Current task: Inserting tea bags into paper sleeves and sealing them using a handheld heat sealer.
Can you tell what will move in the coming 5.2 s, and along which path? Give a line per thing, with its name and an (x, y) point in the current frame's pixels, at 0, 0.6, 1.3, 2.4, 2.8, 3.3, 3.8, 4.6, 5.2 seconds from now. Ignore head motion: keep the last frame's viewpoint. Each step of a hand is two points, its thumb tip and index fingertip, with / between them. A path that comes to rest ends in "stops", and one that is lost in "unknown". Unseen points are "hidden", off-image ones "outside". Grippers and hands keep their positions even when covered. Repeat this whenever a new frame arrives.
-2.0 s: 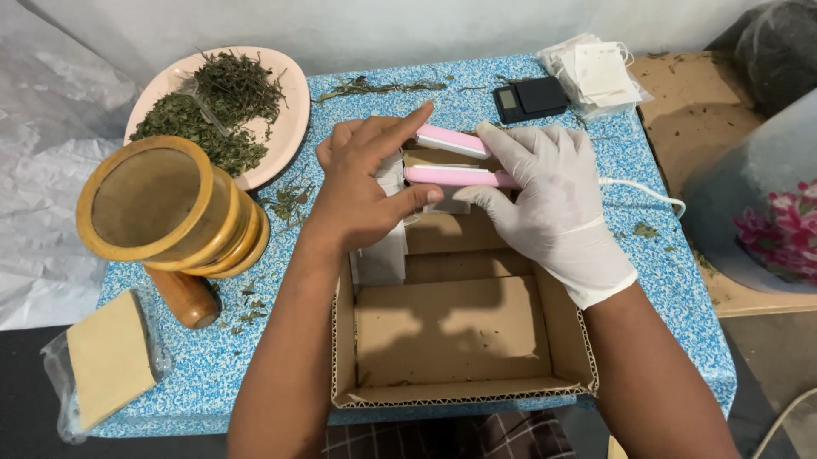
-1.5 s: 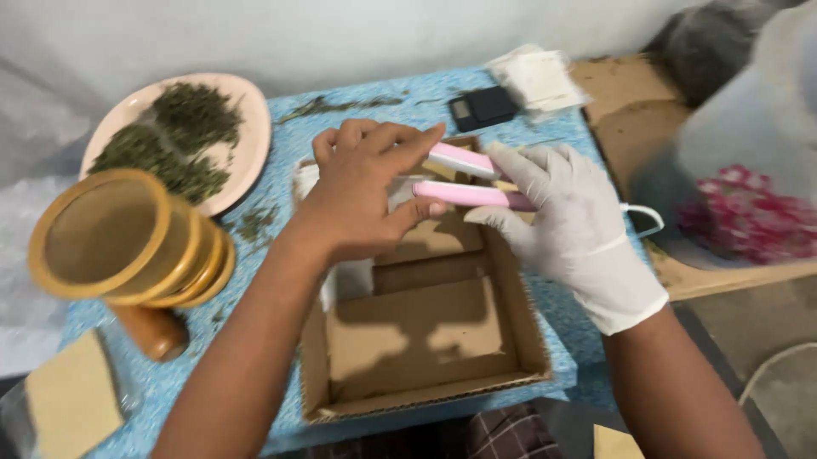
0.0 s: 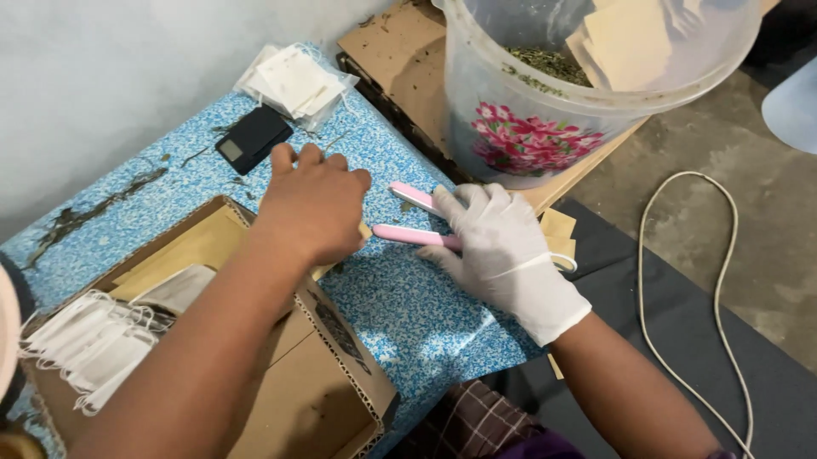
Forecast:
pink handheld heat sealer: (449, 235) (463, 224) stops
tan paper sleeve: (334, 249) (334, 249) (334, 249) (316, 221) (324, 227) (313, 228) (319, 227) (323, 231) (315, 230)
left hand: (356, 236)/(359, 193) (320, 208)/(349, 211) (335, 209)/(334, 210) (311, 230)/(296, 158) (316, 237)/(298, 166) (320, 184)/(306, 142) (305, 194)/(297, 196) (310, 224)/(297, 200) (304, 212)/(293, 195)
right hand: (426, 256)/(437, 191) (378, 261)/(379, 231) (368, 265)/(369, 230) (345, 258)/(352, 236) (344, 255)/(359, 239) (348, 247)/(356, 242) (345, 250)/(359, 248) (352, 267)/(338, 231) (327, 262)/(324, 249)

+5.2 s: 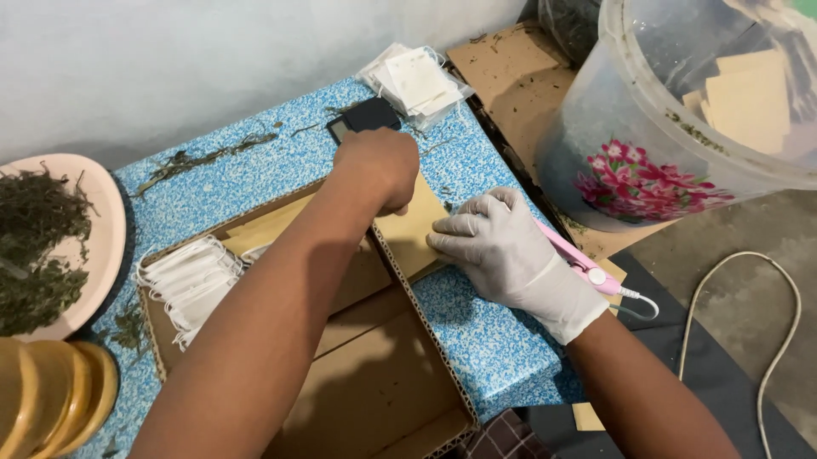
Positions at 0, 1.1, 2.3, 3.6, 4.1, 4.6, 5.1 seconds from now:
tan paper sleeve: (414, 226) (421, 227) (248, 283) (235, 268) (231, 271) (242, 273) (256, 276)
left hand: (401, 206)/(394, 188) (399, 137)/(375, 131) (198, 303)/(196, 233) (271, 312)/(190, 226) (277, 319)/(203, 228) (287, 317)/(213, 229) (292, 321)/(229, 234)
right hand: (426, 259)/(425, 246) (451, 224)/(446, 218) (254, 242)/(239, 197) (272, 241)/(278, 245) (268, 259)/(256, 216) (280, 257)/(257, 203) (270, 268)/(265, 211)

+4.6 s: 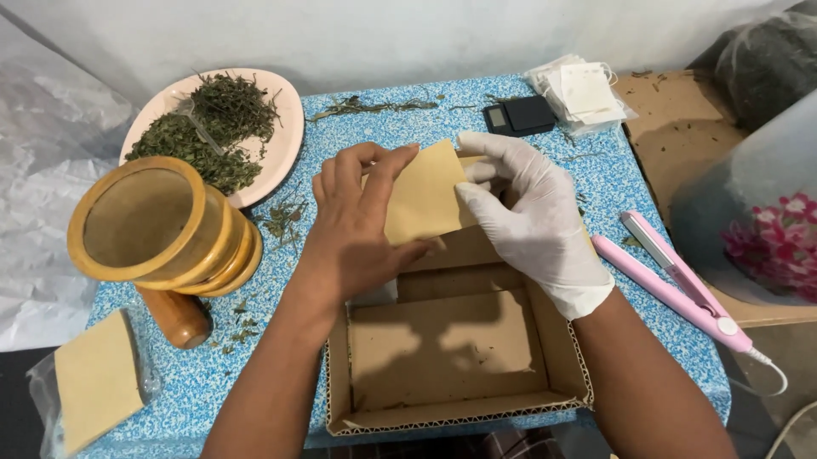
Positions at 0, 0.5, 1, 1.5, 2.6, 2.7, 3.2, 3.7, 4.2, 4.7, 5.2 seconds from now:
tan paper sleeve: (420, 195) (422, 204) (426, 212) (423, 207) (426, 199) (420, 197) (427, 196) (417, 198) (415, 200) (416, 202) (421, 210)
left hand: (448, 242)/(414, 151) (430, 255)/(419, 160) (437, 259)/(440, 174) (419, 242)/(447, 183) (449, 241)/(411, 146) (437, 241)/(408, 148) (430, 246)/(412, 149) (437, 247)/(405, 146) (431, 246)/(408, 151) (429, 251)/(407, 152) (430, 264)/(414, 158)
right hand: (465, 189)/(462, 139) (450, 196)/(462, 149) (448, 203)/(457, 153) (441, 209)/(452, 147) (463, 186)/(481, 118) (456, 191)/(481, 113) (463, 187)/(479, 122) (447, 207)/(460, 127) (444, 207)/(458, 132) (444, 221)/(445, 139) (440, 219)/(444, 128)

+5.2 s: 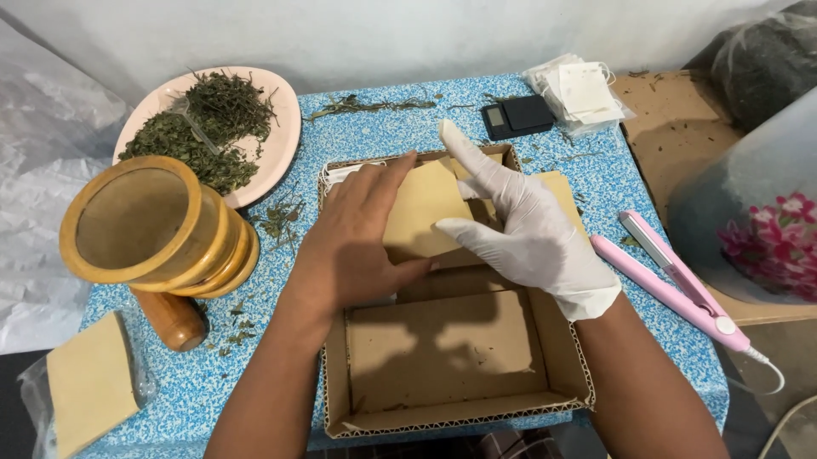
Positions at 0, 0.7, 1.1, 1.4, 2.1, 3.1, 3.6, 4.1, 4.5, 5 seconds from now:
left hand: (429, 265)/(413, 158) (434, 257)/(404, 147) (433, 252)/(396, 149) (436, 263)/(409, 161) (419, 259)/(420, 172) (432, 272)/(413, 157) (424, 273)/(410, 166) (429, 274)/(415, 158) (443, 279)/(415, 159) (421, 272)/(427, 168)
right hand: (441, 220)/(444, 128) (442, 226)/(442, 134) (442, 232)/(451, 127) (461, 221)/(449, 136) (452, 207)/(450, 136) (458, 248)/(459, 112) (452, 216)/(482, 101) (461, 203)/(487, 96) (462, 207)/(478, 103) (459, 203)/(493, 95)

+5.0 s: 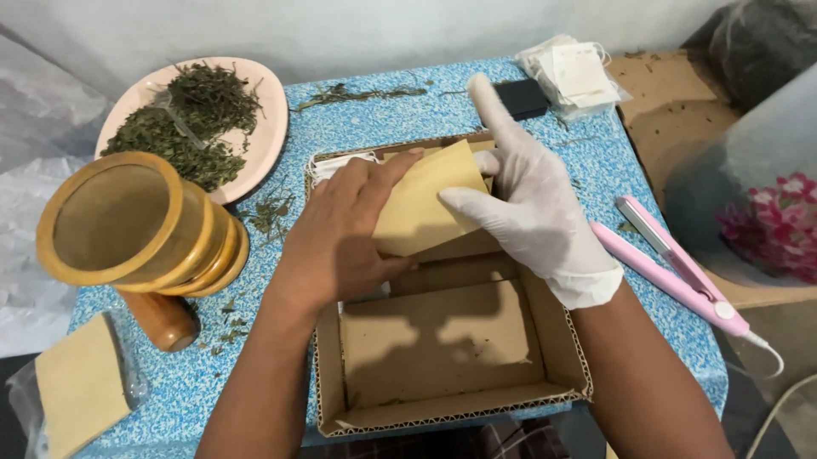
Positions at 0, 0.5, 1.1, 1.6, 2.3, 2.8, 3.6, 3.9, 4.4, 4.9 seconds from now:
tan paper sleeve: (426, 200) (420, 198) (420, 197) (418, 204) (417, 209) (412, 211) (409, 198) (410, 201) (408, 206) (403, 196)
left hand: (413, 264)/(416, 157) (426, 262)/(407, 155) (414, 255)/(396, 144) (419, 260)/(407, 156) (420, 264)/(414, 159) (425, 271)/(415, 159) (434, 258)/(390, 141) (432, 259)/(393, 142) (431, 261)/(398, 154) (434, 251)/(392, 148)
right hand: (448, 193)/(482, 78) (438, 216)/(454, 93) (461, 181)/(481, 80) (456, 194)/(462, 101) (452, 205)/(450, 120) (450, 202)/(438, 127) (449, 192)/(466, 102) (452, 196)/(472, 89) (451, 200)/(456, 90) (438, 215)/(447, 107)

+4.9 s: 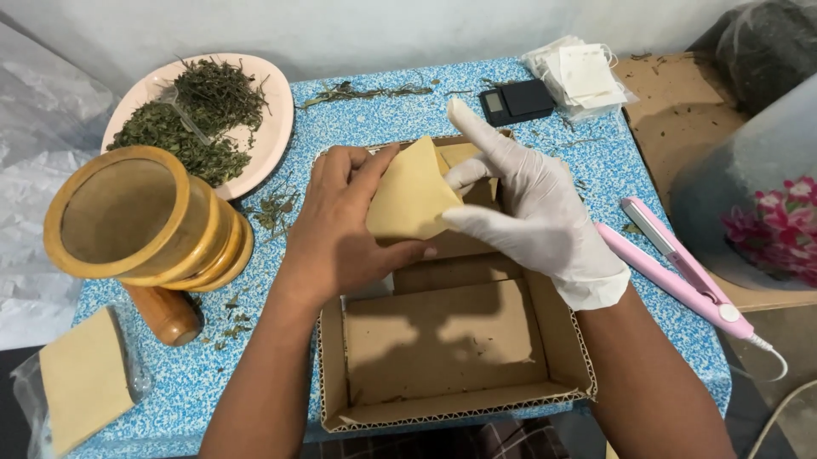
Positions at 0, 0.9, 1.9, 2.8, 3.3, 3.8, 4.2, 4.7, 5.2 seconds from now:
tan paper sleeve: (410, 194) (409, 195) (407, 192) (411, 200) (415, 213) (417, 199) (424, 202) (429, 219) (421, 230)
left hand: (440, 250)/(399, 146) (442, 258)/(406, 157) (439, 250)/(393, 142) (436, 256)/(409, 167) (438, 259)/(420, 215) (431, 254)/(412, 152) (416, 246)/(425, 175) (435, 270)/(422, 161) (437, 276)/(427, 198)
right hand: (445, 214)/(456, 105) (440, 209)/(450, 118) (442, 217)/(453, 113) (439, 215)/(445, 129) (439, 213)/(451, 115) (467, 179)/(472, 104) (465, 178)/(455, 143) (459, 190)/(444, 175) (438, 222)/(436, 210)

